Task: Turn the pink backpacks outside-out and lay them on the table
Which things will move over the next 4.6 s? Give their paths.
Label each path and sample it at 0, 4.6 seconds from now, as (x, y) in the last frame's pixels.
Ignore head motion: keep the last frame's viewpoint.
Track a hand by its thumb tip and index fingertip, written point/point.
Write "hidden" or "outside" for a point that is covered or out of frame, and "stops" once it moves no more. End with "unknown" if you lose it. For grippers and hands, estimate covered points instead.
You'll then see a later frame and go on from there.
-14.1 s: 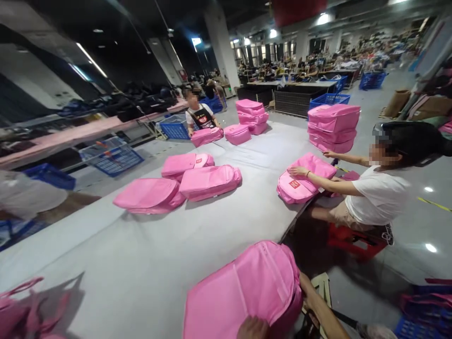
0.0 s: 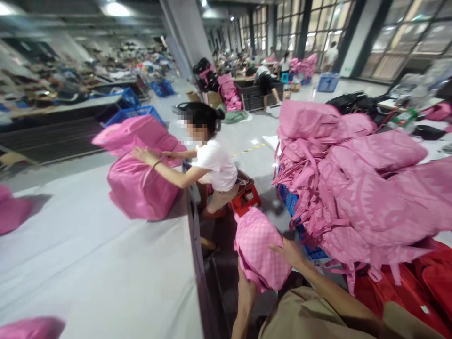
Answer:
pink backpack: (261, 250) outside
right hand: (271, 243)/(274, 242) (185, 301)/(196, 299)

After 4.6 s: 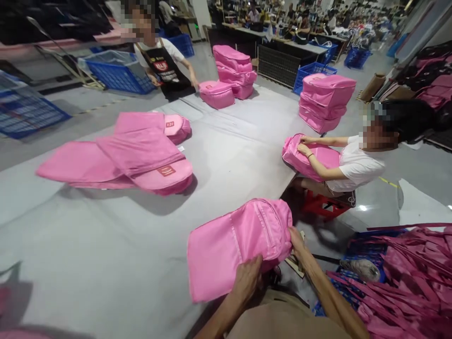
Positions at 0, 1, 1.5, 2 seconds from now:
pink backpack: (240, 245) (231, 238) (212, 252) (202, 269)
left hand: (255, 269)/(261, 259) (233, 277)/(235, 265) (206, 300)/(216, 299) (185, 299)/(187, 308)
right hand: (284, 224)/(281, 227) (242, 213)/(253, 216) (216, 230)/(231, 230) (210, 242)/(223, 239)

